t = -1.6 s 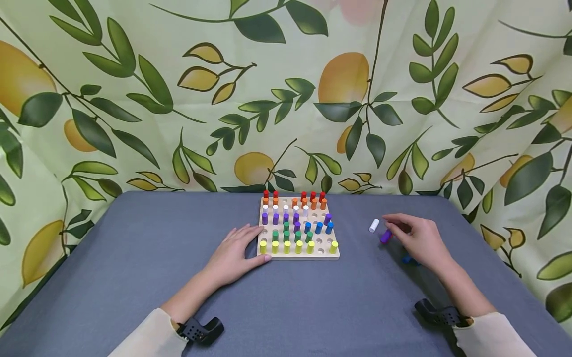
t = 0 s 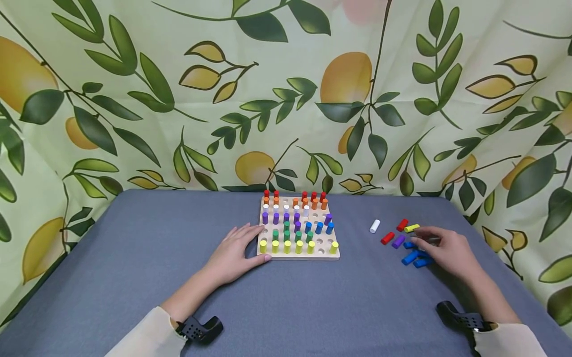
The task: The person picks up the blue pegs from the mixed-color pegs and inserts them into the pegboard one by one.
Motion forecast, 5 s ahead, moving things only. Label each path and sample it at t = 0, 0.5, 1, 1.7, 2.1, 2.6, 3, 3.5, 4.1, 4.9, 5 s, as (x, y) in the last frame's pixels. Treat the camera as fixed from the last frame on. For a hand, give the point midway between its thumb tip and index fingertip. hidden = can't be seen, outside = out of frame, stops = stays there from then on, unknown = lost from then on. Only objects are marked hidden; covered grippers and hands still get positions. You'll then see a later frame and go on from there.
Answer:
blue peg: (410, 244) (409, 244) (408, 242) (401, 239) (389, 236) (341, 227) (313, 219) (298, 216) stops
right hand: (419, 238) (415, 247) (414, 247) (408, 241) (389, 232) (343, 225) (314, 218) (299, 217) (295, 220) (300, 216) (303, 214)

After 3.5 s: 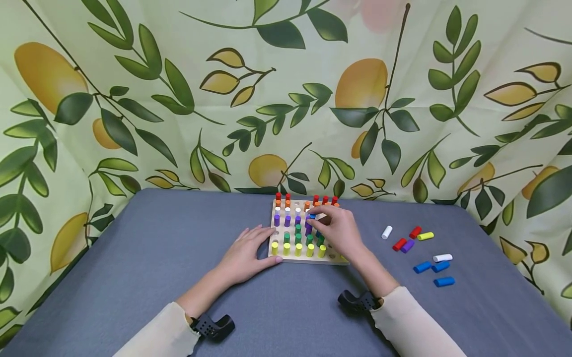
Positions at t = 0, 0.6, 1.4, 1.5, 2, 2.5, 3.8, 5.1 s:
purple peg: (308, 230) (308, 230) (312, 228) (317, 227) hidden hidden hidden (388, 254)
right hand: (311, 220) (307, 223) (312, 219) (314, 217) (310, 227) (308, 231) (310, 230) (393, 243)

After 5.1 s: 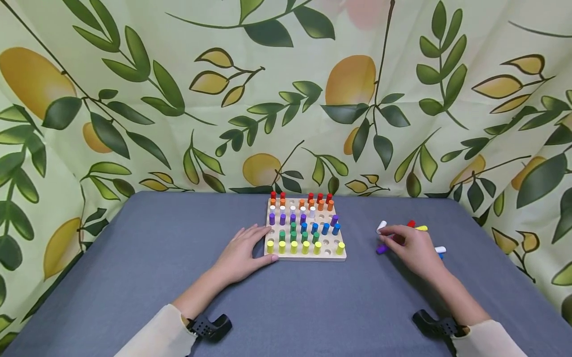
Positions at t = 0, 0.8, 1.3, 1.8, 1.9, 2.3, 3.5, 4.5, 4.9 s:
blue peg: (416, 259) (416, 259) (416, 259) (416, 259) (416, 259) (416, 259) (407, 259) (364, 231) (325, 217)
right hand: (386, 237) (393, 238) (421, 226) (444, 226) (443, 229) (431, 243) (406, 261) (362, 229) (324, 217)

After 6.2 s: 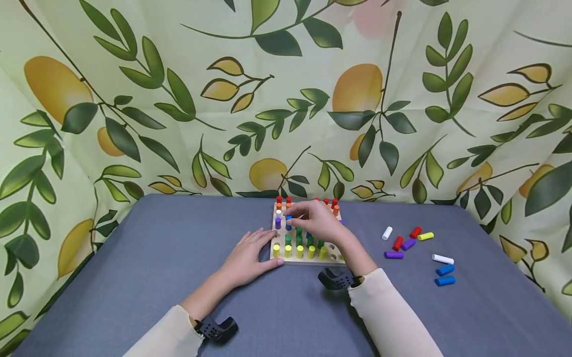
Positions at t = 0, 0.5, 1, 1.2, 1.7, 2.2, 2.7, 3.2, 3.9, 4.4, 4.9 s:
blue peg: (445, 270) (445, 270) (445, 270) (445, 270) (445, 270) (445, 270) (445, 270) (445, 270) (444, 268) (443, 267) (431, 262)
green peg: (299, 232) hidden hidden hidden hidden hidden hidden (341, 235) (431, 272) (423, 274) (423, 274)
right hand: (287, 220) (289, 228) (288, 231) (289, 231) (286, 229) (287, 233) (291, 228) (335, 227) (426, 256) (454, 268) (436, 265)

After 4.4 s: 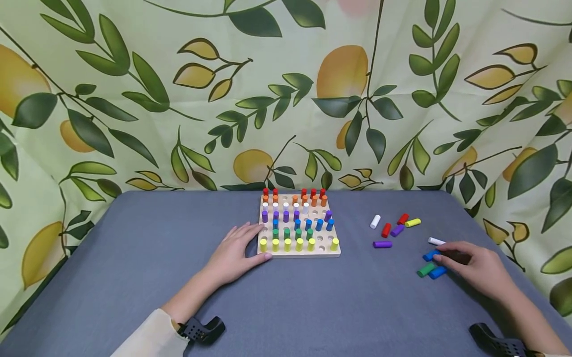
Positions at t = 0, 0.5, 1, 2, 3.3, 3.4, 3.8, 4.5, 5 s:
blue peg: (431, 255) (420, 251) (402, 245) (382, 229) (305, 207) (301, 206) (290, 202) (288, 216) (287, 222)
right hand: (441, 254) (423, 253) (405, 249) (383, 226) (306, 204) (301, 203) (291, 200) (288, 215) (287, 221)

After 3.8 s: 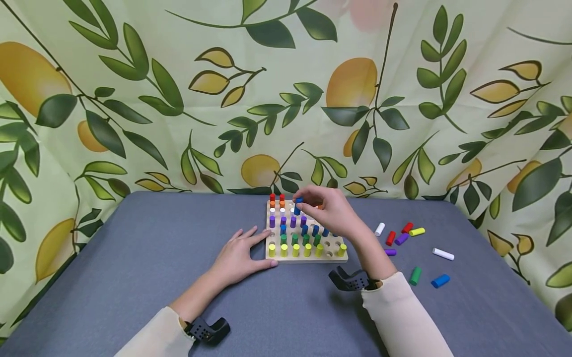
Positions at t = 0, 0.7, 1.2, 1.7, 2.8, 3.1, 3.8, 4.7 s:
blue peg: (298, 206) (295, 220) (293, 226) stops
right hand: (298, 205) (295, 220) (293, 225) (293, 233) (326, 230) (361, 239) (423, 260) (439, 284)

